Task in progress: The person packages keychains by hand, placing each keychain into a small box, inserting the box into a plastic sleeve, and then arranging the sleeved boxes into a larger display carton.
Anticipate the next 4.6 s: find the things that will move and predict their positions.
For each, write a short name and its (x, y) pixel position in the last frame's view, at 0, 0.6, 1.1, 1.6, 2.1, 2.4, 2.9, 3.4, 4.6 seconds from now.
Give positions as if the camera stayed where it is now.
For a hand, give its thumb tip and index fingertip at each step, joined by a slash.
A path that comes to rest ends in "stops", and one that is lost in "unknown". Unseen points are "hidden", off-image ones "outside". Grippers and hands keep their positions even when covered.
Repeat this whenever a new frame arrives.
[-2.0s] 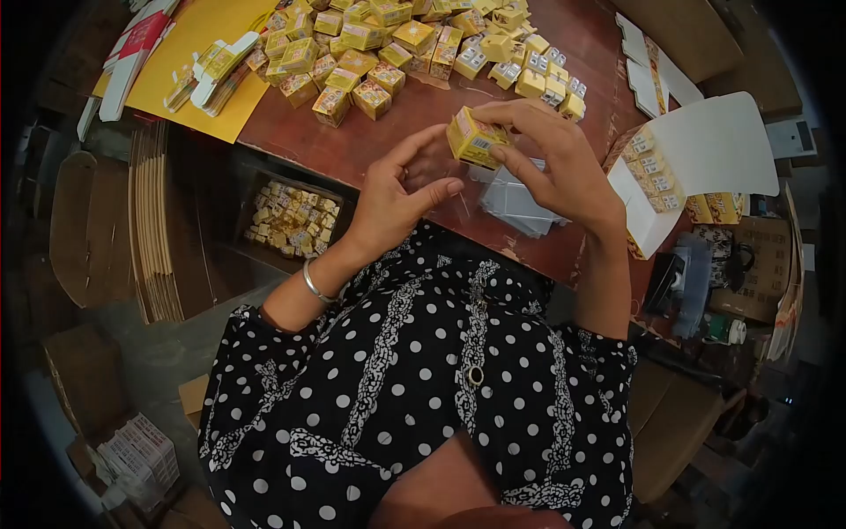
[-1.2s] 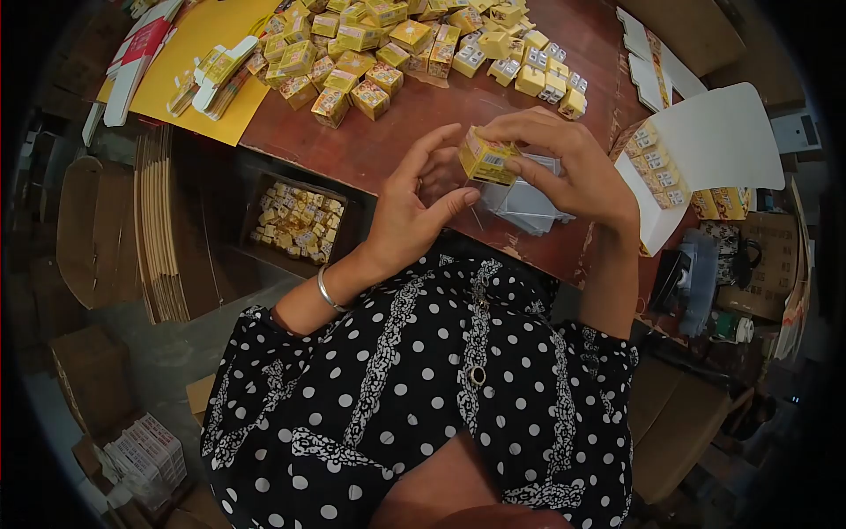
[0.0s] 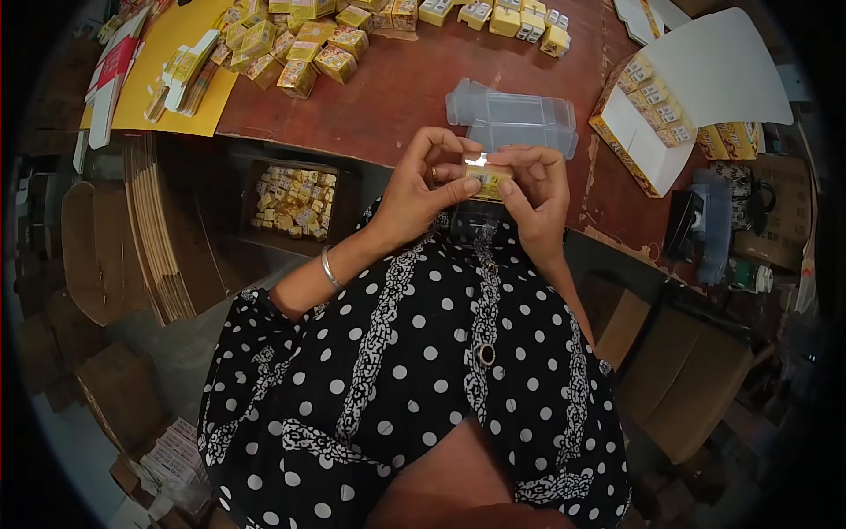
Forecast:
small yellow printed box: (488, 183) (490, 191) (486, 196) (469, 205) (451, 169) (448, 148) (480, 139) (491, 168) (488, 171)
clear plastic sleeve: (484, 198) (483, 206) (481, 212) (485, 203) (459, 157) (449, 134) (484, 121) (494, 152) (494, 154)
yellow cube keychain: (555, 40) (555, 40) (555, 40) (555, 40) (555, 37) (556, 36) (595, 65) (543, 93) (500, 139)
left hand: (473, 182)/(468, 148) (486, 199)/(481, 160) (477, 194)/(484, 170) (480, 217)/(500, 164) (446, 174)/(452, 132) (437, 151)/(440, 108) (474, 150)/(463, 92) (488, 173)/(483, 109) (490, 171)/(480, 88)
right hand: (508, 175)/(511, 163) (497, 173)/(500, 173) (495, 196)/(497, 173) (520, 194)/(500, 156) (549, 44)/(563, 28) (565, 50)/(565, 22) (599, 99)/(623, 58) (556, 124)/(572, 78) (532, 135)/(531, 124)

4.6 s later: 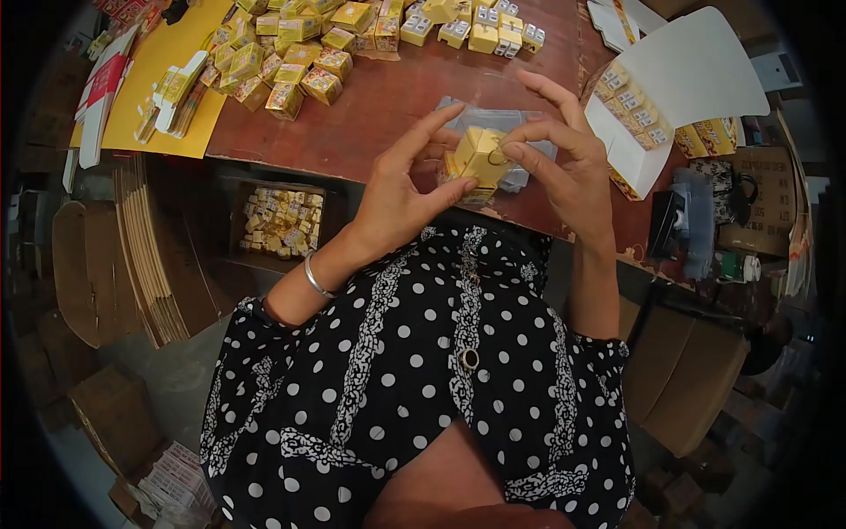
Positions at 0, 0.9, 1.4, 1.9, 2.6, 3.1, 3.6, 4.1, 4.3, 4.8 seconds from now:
small yellow printed box: (471, 185) (469, 265) (470, 270) (469, 270) (500, 241) (506, 250) (521, 249) (527, 245) (540, 228) (537, 196)
clear plastic sleeve: (476, 169) (473, 250) (475, 255) (477, 255) (508, 220) (514, 229) (530, 226) (536, 220) (552, 208) (559, 193)
yellow cube keychain: (481, 155) (476, 241) (478, 249) (480, 247) (502, 208) (507, 217) (523, 211) (540, 203) (553, 195) (561, 192)
left hand: (473, 186)/(460, 107) (473, 231)/(474, 214) (476, 226)/(485, 217) (468, 252)/(488, 229) (492, 218)/(506, 198) (501, 228)/(515, 206) (512, 218)/(529, 194) (526, 197)/(541, 174) (536, 215)/(555, 197) (535, 222)/(560, 221)
right hand: (511, 149)/(510, 138) (500, 230)/(506, 221) (493, 229)/(500, 223) (500, 246)/(505, 237) (679, 245)/(674, 247) (682, 260)/(676, 259) (675, 261)/(671, 261) (683, 266)/(682, 267) (673, 244)/(680, 230) (576, 219)/(601, 172)

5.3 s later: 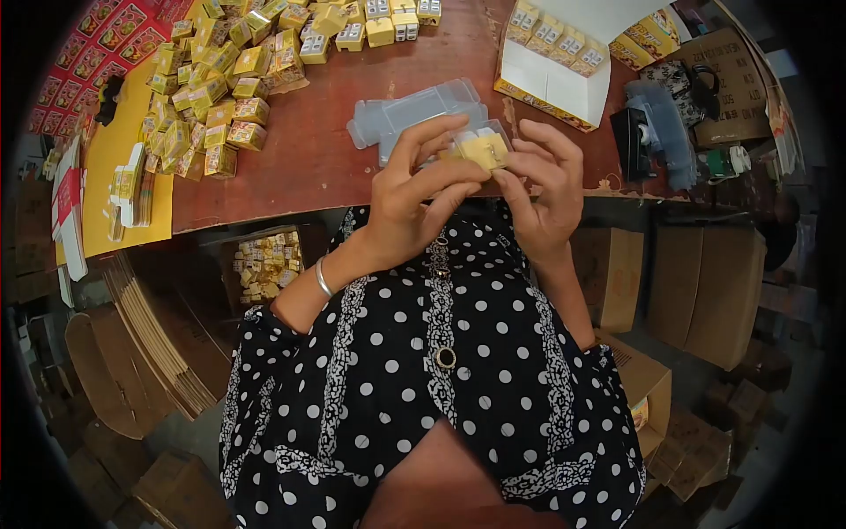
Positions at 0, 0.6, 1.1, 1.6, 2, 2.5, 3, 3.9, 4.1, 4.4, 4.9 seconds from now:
small yellow printed box: (473, 174) (496, 183) (495, 201) (495, 201) (505, 190) (509, 159) (507, 162) (522, 193) (525, 203) (550, 130) (517, 37)
clear plastic sleeve: (478, 151) (487, 195) (497, 205) (497, 206) (507, 197) (503, 159) (501, 161) (514, 171) (523, 181) (567, 117) (530, 34)
yellow cube keychain: (484, 149) (475, 212) (500, 222) (499, 222) (511, 220) (485, 160) (495, 157) (511, 151) (525, 162) (582, 106) (538, 29)
left hand: (472, 186)/(479, 170) (483, 202)/(486, 141) (492, 223)/(494, 176) (493, 221)/(495, 177) (505, 212)/(505, 165) (491, 182)/(491, 135) (482, 183)/(490, 141) (483, 197)/(517, 187) (493, 203)/(529, 213) (484, 152)/(534, 139) (515, 58)/(499, 23)
right hand: (503, 161)/(529, 125) (502, 205)/(508, 136) (657, 160)/(654, 166) (660, 176)/(655, 180) (654, 179)/(650, 182) (567, 177)/(591, 125) (529, 180)/(546, 125) (581, 116)/(535, 121) (552, 123)/(512, 130) (590, 124)/(591, 90) (539, 43)/(546, 21)

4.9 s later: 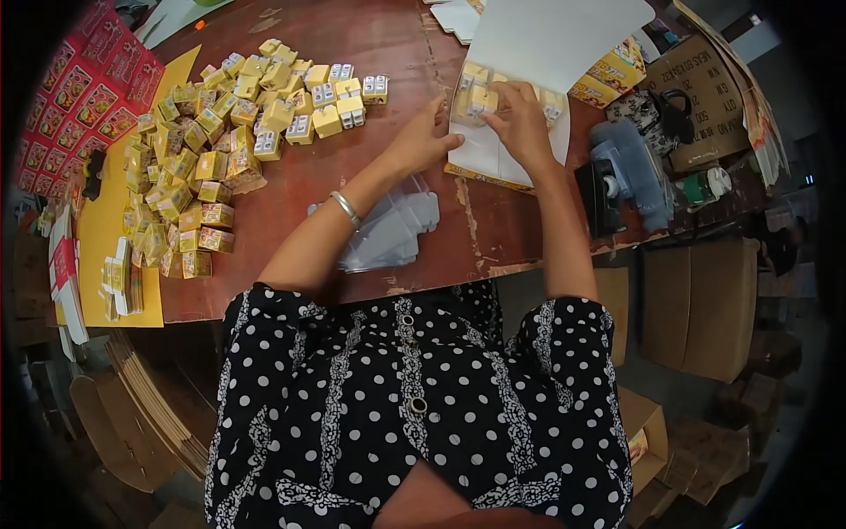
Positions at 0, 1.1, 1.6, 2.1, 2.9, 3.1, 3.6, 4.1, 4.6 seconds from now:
small yellow printed box: (464, 110) (455, 125) (455, 125) (455, 125) hidden hidden hidden hidden hidden
clear plastic sleeve: (476, 104) (459, 115) (459, 115) (459, 115) hidden hidden hidden hidden hidden
yellow cube keychain: (482, 101) (464, 106) (464, 106) (464, 106) hidden hidden hidden hidden hidden
clear plastic sleeve: (386, 217) (384, 211) (375, 250) (362, 262) (297, 285) (289, 285) (286, 283) (269, 272) (268, 271)
small yellow printed box: (241, 165) (241, 165) (241, 165) (241, 165) (241, 165) (242, 166) (254, 173) (281, 196) (287, 202)
left hand: (461, 137)/(443, 97) (355, 216)/(348, 197) (358, 271)/(343, 233) (314, 283)/(331, 249) (254, 295)/(262, 269) (247, 295)/(253, 271) (247, 296)/(253, 274) (234, 290)/(237, 268) (234, 291)/(236, 267)
right hand: (486, 115)/(491, 88) (434, 205)/(428, 183) (387, 286)/(369, 242) (362, 230)/(353, 225) (239, 170)/(226, 144) (243, 185)/(235, 160) (247, 177)/(256, 146) (277, 177)/(278, 157) (293, 211)/(267, 194)

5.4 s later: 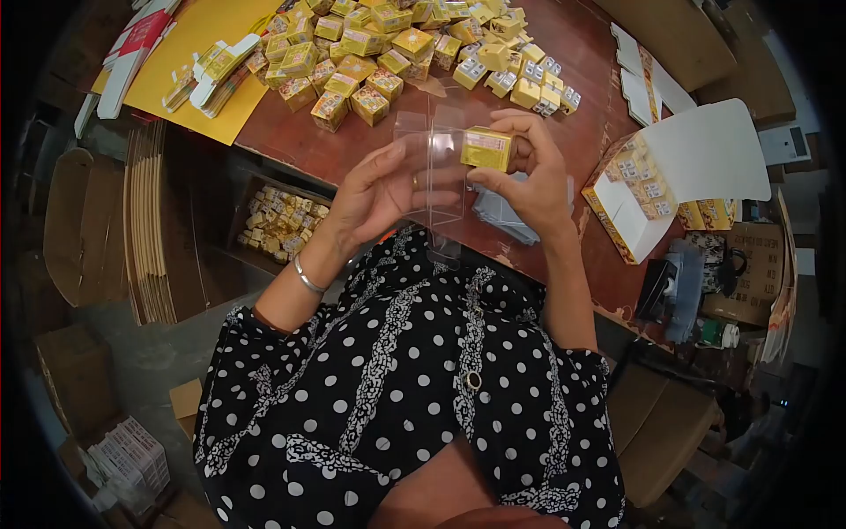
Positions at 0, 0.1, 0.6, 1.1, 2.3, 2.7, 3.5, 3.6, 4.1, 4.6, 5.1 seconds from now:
clear plastic sleeve: (434, 175) (438, 178) (466, 189) (472, 205) (494, 257) (489, 260) (471, 239) (468, 224) (452, 196) (460, 199) (462, 201)
small yellow printed box: (488, 149) (484, 153) (560, 150) (497, 179) (504, 243) (499, 245) (455, 241) (458, 231) (447, 207) (456, 211) (458, 215)
yellow cube keychain: (547, 102) (547, 102) (547, 102) (547, 102) (547, 102) (547, 102) (547, 102) (547, 102) (546, 121) (546, 131) (547, 134)
left hand: (398, 141)/(443, 137) (403, 139)/(447, 138) (466, 195)/(472, 152) (481, 200)/(478, 142) (499, 254)/(495, 210) (490, 245)/(496, 222) (462, 253)/(477, 208) (455, 238)/(469, 194) (444, 211)/(449, 170) (453, 209)/(457, 170) (455, 212)/(460, 174)
right hand: (473, 168)/(493, 120) (479, 194)/(492, 143) (566, 176)/(586, 149) (514, 190)/(524, 166) (509, 225)/(516, 224) (507, 235)/(509, 235) (528, 151)/(524, 137) (557, 104)/(558, 95) (544, 129)/(555, 110) (537, 129)/(561, 118) (548, 132)/(573, 123)

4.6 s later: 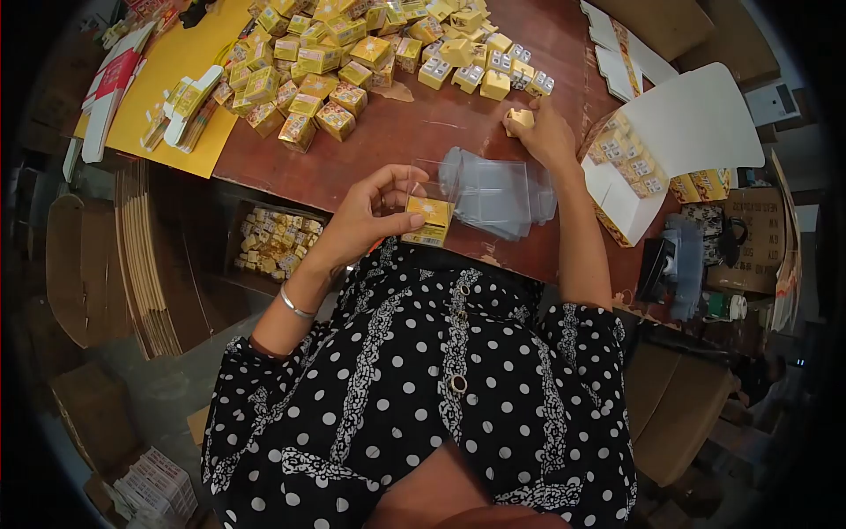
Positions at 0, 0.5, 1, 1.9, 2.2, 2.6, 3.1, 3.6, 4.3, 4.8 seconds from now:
clear plastic sleeve: (430, 208) (432, 210) (433, 208) (467, 231) (447, 228) (462, 207) (487, 220) (473, 300) stops
small yellow printed box: (427, 221) (429, 225) (431, 223) (471, 249) (451, 246) (456, 221) (480, 248) (467, 316) stops
yellow cube keychain: (520, 122) (521, 125) (587, 122) (501, 159) (487, 179) (575, 156) (490, 206) (477, 289) (476, 300) (475, 299)
left hand: (422, 219)/(424, 178) (424, 222)/(428, 181) (423, 219)/(432, 176) (427, 249)/(476, 170) (415, 233)/(464, 170) (451, 227)/(466, 168) (479, 239)/(475, 162) (473, 285)/(479, 255) (478, 286)/(484, 276) (467, 289)/(477, 278)
right hand: (510, 121)/(534, 106) (521, 123)/(547, 109) (564, 128)/(606, 114) (461, 180)/(531, 154) (500, 214)/(528, 142) (563, 173)/(583, 133) (512, 203)/(538, 143) (494, 286)/(502, 266) (492, 285)/(502, 280) (492, 289)/(499, 288)

